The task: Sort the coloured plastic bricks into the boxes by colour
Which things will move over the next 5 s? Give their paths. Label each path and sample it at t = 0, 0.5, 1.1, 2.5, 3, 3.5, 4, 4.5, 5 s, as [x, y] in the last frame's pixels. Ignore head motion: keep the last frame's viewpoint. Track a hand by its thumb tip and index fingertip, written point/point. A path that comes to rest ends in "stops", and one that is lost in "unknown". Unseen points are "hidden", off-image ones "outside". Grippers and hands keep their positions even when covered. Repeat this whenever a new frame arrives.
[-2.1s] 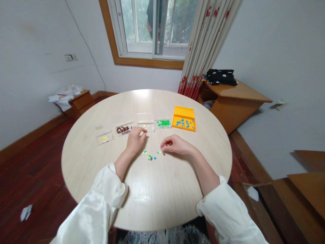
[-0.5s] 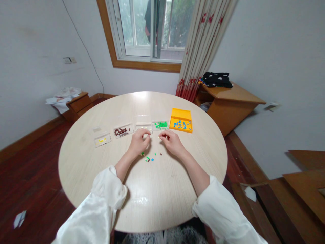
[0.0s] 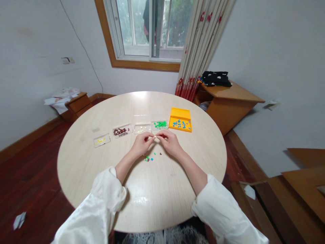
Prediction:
small white brick: [155, 137] [152, 136] [139, 129] hidden hidden hidden hidden hidden hidden
small brown brick: [160, 154] [160, 154] [160, 154] [160, 153] [160, 153] [153, 142] [148, 141] [146, 141] [124, 129]
left hand: [155, 138]/[156, 139] [151, 136]/[152, 136] [139, 131]/[140, 130] [139, 130]/[140, 130] [139, 130]/[140, 128] [148, 138]/[149, 142] [149, 141]/[150, 142] [149, 141]/[148, 144] [125, 130]/[127, 130]
right hand: [157, 136]/[155, 138] [160, 132]/[159, 131] [159, 133]/[161, 131] [160, 155]/[159, 153] [162, 154]/[159, 155] [155, 142]/[154, 143] [151, 142]/[149, 143] [150, 142]/[147, 142] [150, 146]/[147, 146]

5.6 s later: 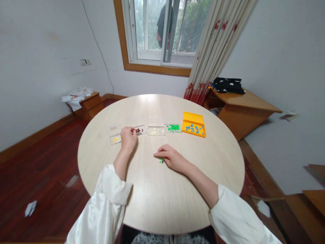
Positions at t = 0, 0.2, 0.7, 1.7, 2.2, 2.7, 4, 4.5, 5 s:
small white brick: [155, 155] [155, 155] [155, 156] [157, 156] [157, 156] [157, 156] [163, 142] [163, 145] [162, 127]
left hand: [134, 131]/[136, 131] [134, 131]/[136, 132] [135, 131]/[136, 131] [135, 130]/[137, 130] [135, 130]/[136, 130] [135, 130]/[137, 130] [165, 143]/[162, 149] [165, 144]/[160, 150] [150, 127]/[148, 138]
right hand: [160, 156]/[153, 158] [158, 157]/[154, 157] [158, 157]/[154, 159] [159, 158]/[158, 158] [160, 158]/[158, 159] [160, 157]/[158, 160] [164, 146]/[163, 140] [163, 146]/[162, 146] [161, 127]/[161, 127]

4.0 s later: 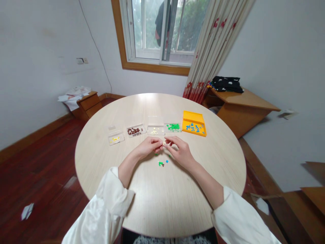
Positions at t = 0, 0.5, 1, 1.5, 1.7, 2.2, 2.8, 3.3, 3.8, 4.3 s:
small white brick: [164, 142] [164, 145] [162, 126] [160, 127] [159, 127] hidden hidden hidden hidden hidden
small green brick: [156, 154] [156, 154] [156, 154] [156, 154] [156, 154] [156, 154] [156, 154] [156, 154] [175, 126] [175, 126]
left hand: [166, 143]/[163, 150] [166, 144]/[161, 150] [150, 126]/[148, 138] [147, 125]/[146, 137] [147, 125]/[145, 136] [146, 125]/[144, 136] [144, 125]/[143, 136] [147, 127]/[146, 137] [152, 129]/[150, 138] [152, 129]/[150, 138]
right hand: [165, 146]/[163, 140] [163, 146]/[163, 146] [161, 127]/[161, 127] [160, 126]/[159, 128] [159, 127]/[159, 129] [161, 125]/[160, 128] [157, 151]/[155, 151] [157, 153]/[155, 157] [175, 126]/[173, 127] [177, 127]/[173, 127]

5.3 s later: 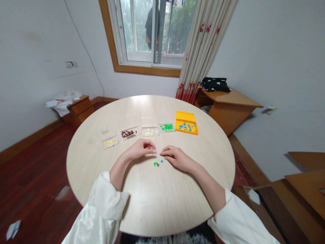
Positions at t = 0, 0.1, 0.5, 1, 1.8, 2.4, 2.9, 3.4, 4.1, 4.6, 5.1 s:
green brick: [156, 164] [156, 164] [156, 164] [156, 162] [157, 148] [158, 150] [158, 150] [166, 134] [166, 134] [167, 135] [170, 126]
left hand: [157, 153]/[154, 151] [157, 161]/[157, 158] [155, 168]/[158, 163] [155, 163]/[156, 164] [157, 151]/[158, 150] [158, 153]/[158, 149] [159, 155]/[158, 150] [156, 148]/[158, 147] [153, 139]/[150, 147] [154, 142]/[153, 141] [147, 132]/[143, 142]
right hand: [165, 157]/[159, 157] [164, 156]/[160, 159] [165, 152]/[161, 153] [165, 152]/[160, 149] [163, 150]/[159, 146] [159, 152]/[157, 150] [159, 151]/[159, 152] [170, 131]/[170, 132] [168, 133]/[167, 135] [167, 134]/[165, 135] [170, 122]/[168, 119]

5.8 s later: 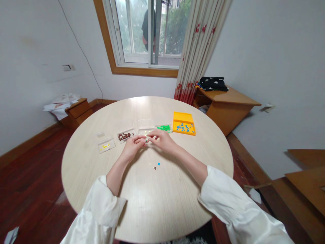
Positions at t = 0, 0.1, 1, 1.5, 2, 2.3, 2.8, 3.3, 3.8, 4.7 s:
small blue brick: [159, 164] [159, 164] [159, 164] [158, 164] [182, 133] [189, 124] hidden hidden hidden hidden
small brown brick: [155, 168] [155, 168] [155, 168] [155, 168] [155, 168] [155, 168] [155, 168] [155, 168] [155, 169] [165, 153]
small white brick: [150, 164] [150, 164] [150, 164] [151, 166] hidden hidden hidden hidden [144, 153] [143, 132]
left hand: [148, 141]/[146, 139] [149, 141]/[146, 139] [147, 146]/[148, 150] [149, 170]/[152, 165] [153, 169]/[155, 168] [153, 168]/[154, 169] [148, 165]/[150, 161] [152, 166]/[154, 167] [142, 152]/[145, 153] [142, 134]/[144, 130]
right hand: [149, 138]/[145, 137] [147, 142]/[144, 142] [165, 134]/[161, 135] [159, 164]/[156, 166] [181, 135]/[178, 137] [189, 123]/[188, 128] [179, 138]/[176, 144] [162, 166]/[158, 167] [157, 172]/[153, 173] [165, 155]/[163, 155]

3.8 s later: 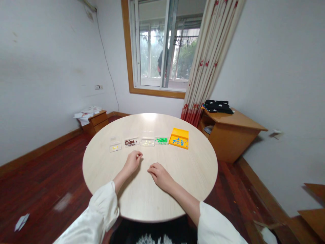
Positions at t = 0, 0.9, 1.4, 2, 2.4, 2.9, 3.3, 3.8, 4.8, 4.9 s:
clear box of brown bricks: [132, 142] [132, 142] [132, 142] [132, 142] [132, 142] [132, 142] [132, 142] [131, 142] [124, 143] hidden
small brown brick: [148, 170] [158, 159] [160, 158] [135, 142] [130, 140] hidden hidden hidden hidden hidden
small white brick: [142, 156] [144, 140] hidden hidden hidden hidden hidden hidden hidden hidden
left hand: [141, 156]/[143, 157] [143, 142]/[146, 140] [162, 159]/[161, 159] [135, 142]/[136, 142] [131, 139]/[131, 139] [120, 146]/[114, 134] [117, 154]/[115, 147] [118, 154]/[115, 147] [146, 135]/[143, 125] [152, 141]/[150, 127]
right hand: [150, 172]/[146, 173] [158, 160]/[156, 160] [160, 158]/[161, 158] [159, 158]/[159, 158] [160, 156]/[159, 157] [161, 155]/[160, 157] [158, 157]/[157, 160] [136, 151]/[131, 130] [127, 150]/[125, 142] unknown

